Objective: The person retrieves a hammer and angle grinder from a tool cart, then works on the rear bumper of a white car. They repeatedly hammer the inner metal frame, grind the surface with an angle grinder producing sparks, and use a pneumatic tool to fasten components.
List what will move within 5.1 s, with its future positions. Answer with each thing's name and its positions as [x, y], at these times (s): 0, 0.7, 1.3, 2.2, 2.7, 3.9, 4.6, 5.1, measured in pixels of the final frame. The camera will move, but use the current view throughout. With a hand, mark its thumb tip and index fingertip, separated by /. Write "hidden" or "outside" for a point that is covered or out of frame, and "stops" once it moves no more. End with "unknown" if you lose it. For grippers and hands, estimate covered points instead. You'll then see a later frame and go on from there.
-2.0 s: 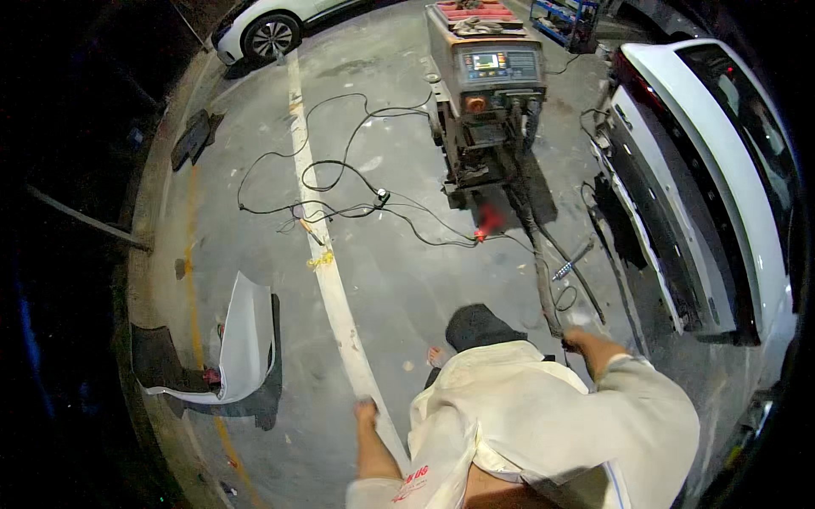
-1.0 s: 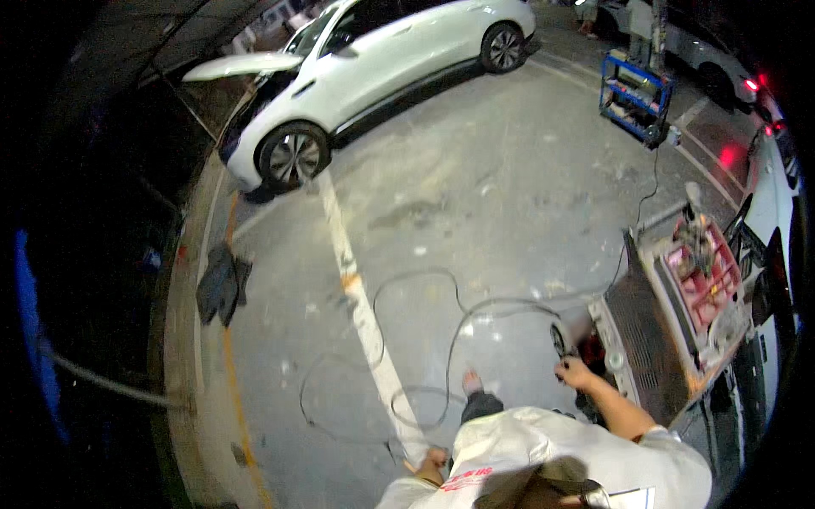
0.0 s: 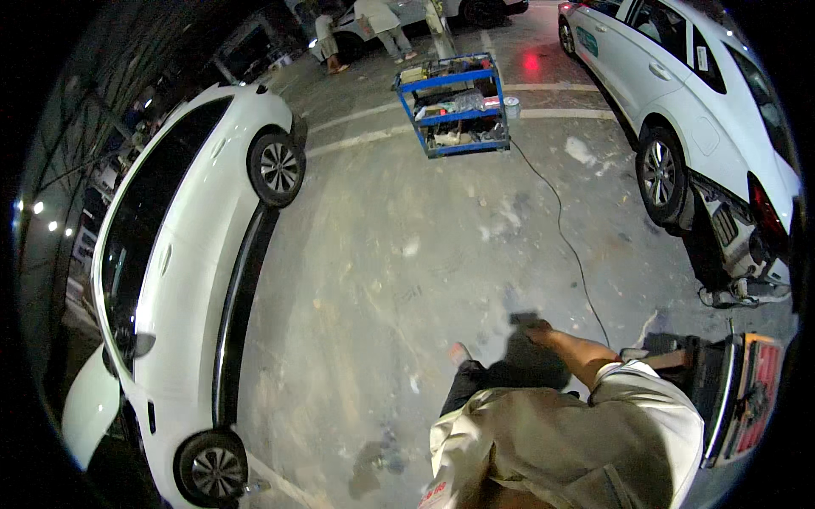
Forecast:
metal body hammer: hidden hidden [441, 69] [441, 69] [452, 67] [423, 61] [500, 86] [481, 266]
blue and red cordless drill: hidden [462, 65] [462, 65] [480, 63] [468, 68] [455, 59] hidden hidden
left hand: [428, 454]/[424, 455] [399, 217]/[401, 218] [368, 161]/[368, 163] [424, 76]/[423, 76] [456, 78]/[456, 81] [425, 72]/[424, 77] [466, 72]/[463, 69] [533, 144]/[535, 147]
right hand: [521, 331]/[525, 332] [540, 258]/[539, 258] [450, 97]/[452, 98] [491, 77]/[493, 83] [479, 84]/[478, 89] [473, 76]/[475, 78] [493, 103]/[497, 106] [475, 271]/[473, 268]

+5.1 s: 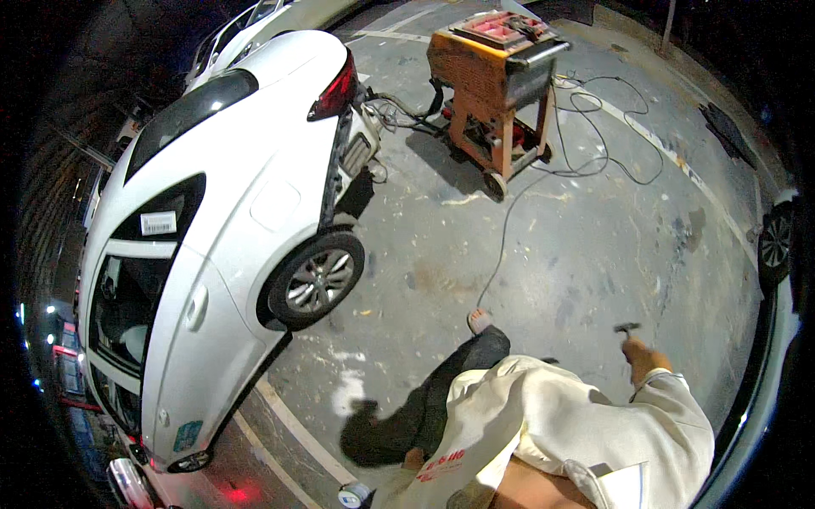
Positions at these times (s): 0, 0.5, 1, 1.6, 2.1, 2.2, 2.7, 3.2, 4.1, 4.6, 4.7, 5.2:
metal body hammer: [629, 335] [557, 190] [410, 46] [427, 49] [374, 48] [367, 52] [344, 42] [326, 72] [317, 65] [320, 70] [319, 69] [316, 64]
left hand: [426, 435]/[423, 432] [393, 117]/[387, 116] [306, 70]/[287, 70] [308, 71]/[287, 76] [313, 59]/[307, 68] [310, 56]/[299, 62] [311, 37]/[303, 34] [309, 72]/[298, 67] [313, 77]/[300, 69] [314, 77]/[302, 70] [315, 78]/[303, 71] [321, 81]/[310, 73]
right hand: [623, 342]/[622, 347] [558, 206]/[567, 215] [409, 52]/[409, 54] [426, 55]/[429, 56] [379, 55]/[382, 55] [374, 58]/[377, 59] [350, 47]/[355, 49] [332, 78]/[337, 82] [321, 72]/[323, 76] [325, 78]/[328, 83] [324, 77]/[327, 82] [319, 71]/[321, 76]

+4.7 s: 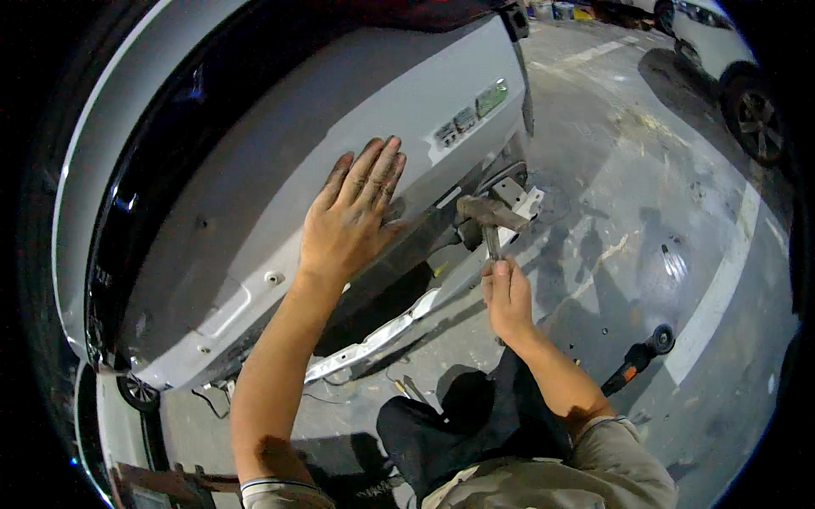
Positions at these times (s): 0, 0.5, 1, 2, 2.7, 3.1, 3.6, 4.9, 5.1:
metal body hammer: [492, 234] [436, 217] [405, 233] [385, 208] [396, 194] [423, 212] [409, 186] [429, 197] [487, 222]
left hand: [401, 229]/[400, 157] [334, 272]/[309, 222] [311, 282]/[262, 256] [311, 278]/[262, 252] [311, 280]/[258, 253] [311, 281]/[258, 253] [309, 280]/[259, 251] [336, 255]/[284, 211] [424, 185]/[396, 114]
right hand: [497, 263]/[485, 276] [442, 243]/[438, 254] [401, 259]/[405, 263] [385, 244]/[401, 254] [397, 235]/[416, 249] [407, 237]/[423, 250] [408, 227]/[421, 239] [434, 231]/[447, 241] [485, 248]/[484, 257]

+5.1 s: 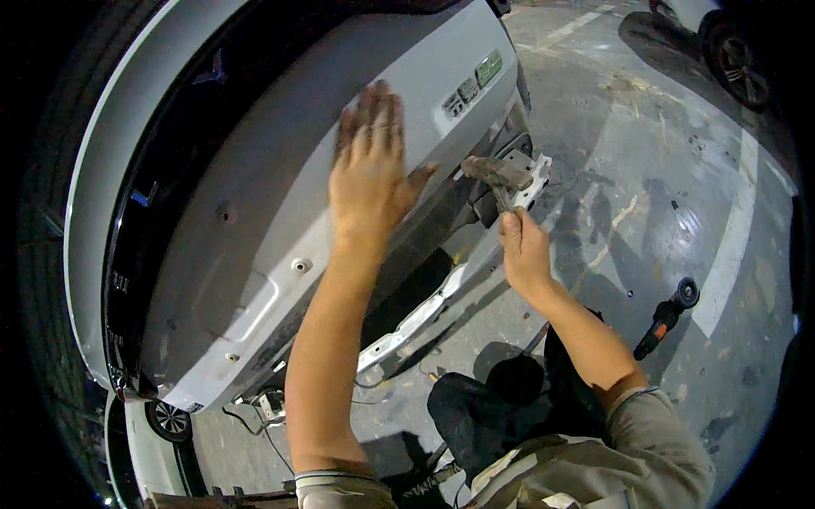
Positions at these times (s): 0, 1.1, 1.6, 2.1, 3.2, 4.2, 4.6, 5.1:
metal body hammer: [500, 188] [446, 164] [438, 166] [400, 185] [387, 175] [423, 171] [387, 205] [504, 238]
left hand: [436, 160]/[400, 94] [343, 299]/[325, 267] [349, 293]/[329, 264] [346, 291]/[325, 262] [345, 296]/[319, 265] [348, 295]/[317, 266] [347, 294]/[317, 265] [419, 120]/[365, 69]
right hand: [503, 213]/[503, 224] [449, 196]/[461, 205] [441, 199]/[452, 208] [408, 202]/[428, 212] [404, 196]/[425, 202] [432, 210]/[452, 219] [406, 224]/[429, 227] [508, 257]/[509, 268]

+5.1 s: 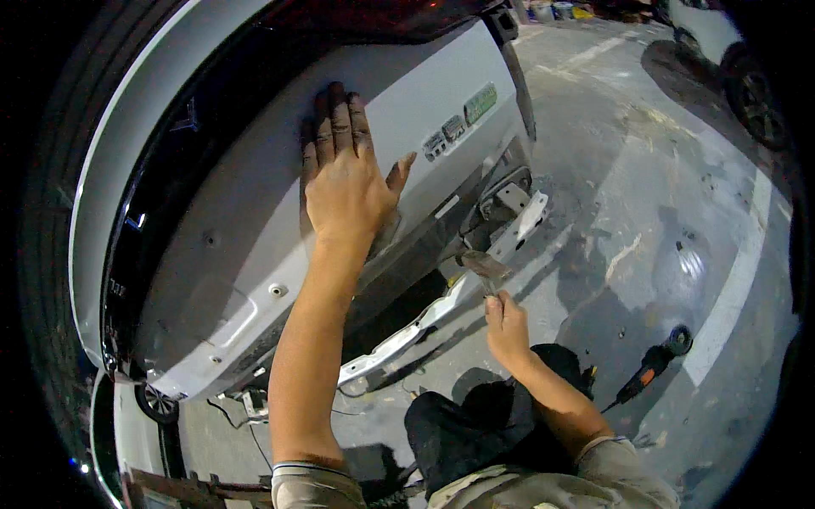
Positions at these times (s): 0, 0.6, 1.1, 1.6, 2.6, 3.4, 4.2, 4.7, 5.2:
metal body hammer: [488, 277] [489, 300] [481, 262] [381, 203] [390, 163] [385, 219] [504, 272] [431, 236] [411, 215]
left hand: [404, 157]/[352, 102] [393, 265]/[350, 221] [388, 244]/[343, 185] [333, 308]/[299, 268] [331, 304]/[296, 270] [331, 302]/[293, 269] [436, 219]/[429, 154] [359, 288]/[341, 243] [307, 320]/[271, 297]
right hand: [488, 297]/[490, 307] [498, 314]/[503, 330] [493, 284]/[492, 301] [393, 234]/[410, 242] [400, 208]/[423, 219] [387, 251]/[408, 257] [503, 294]/[497, 312] [437, 267]/[441, 277] [418, 242]/[428, 251]

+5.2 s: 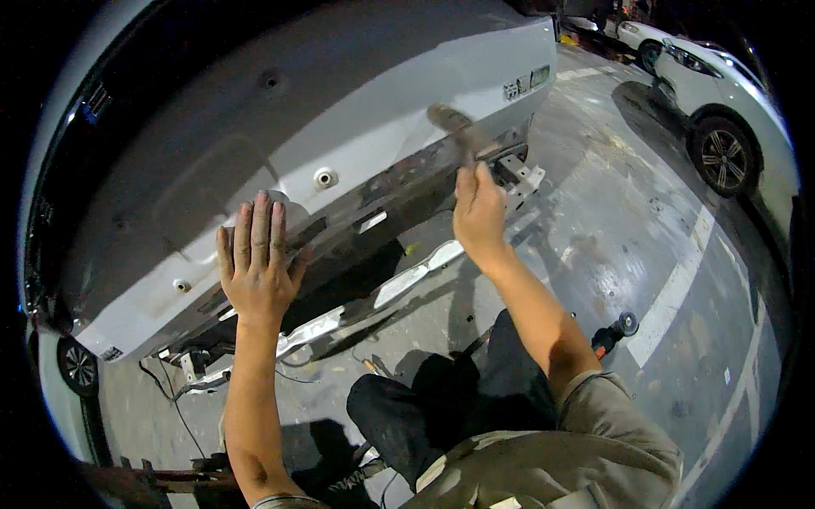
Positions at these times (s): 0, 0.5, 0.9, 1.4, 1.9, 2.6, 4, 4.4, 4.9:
metal body hammer: [465, 143] [461, 151] [477, 139] [457, 144] [492, 219] [467, 181] [403, 218] [402, 251] [393, 230]
left hand: [303, 245]/[275, 202] [303, 244]/[269, 201] [301, 241]/[263, 202] [380, 162]/[346, 103] [411, 209]/[431, 147] [379, 233]/[404, 177] [254, 291]/[265, 257] [322, 258]/[346, 209] [295, 257]/[319, 227]
right hand: [469, 168]/[468, 182] [460, 176]/[471, 192] [476, 168]/[485, 186] [465, 175]/[472, 187] [494, 239]/[482, 256] [450, 201]/[426, 214] [381, 237]/[357, 253] [383, 270]/[358, 285] [368, 253]/[348, 265]

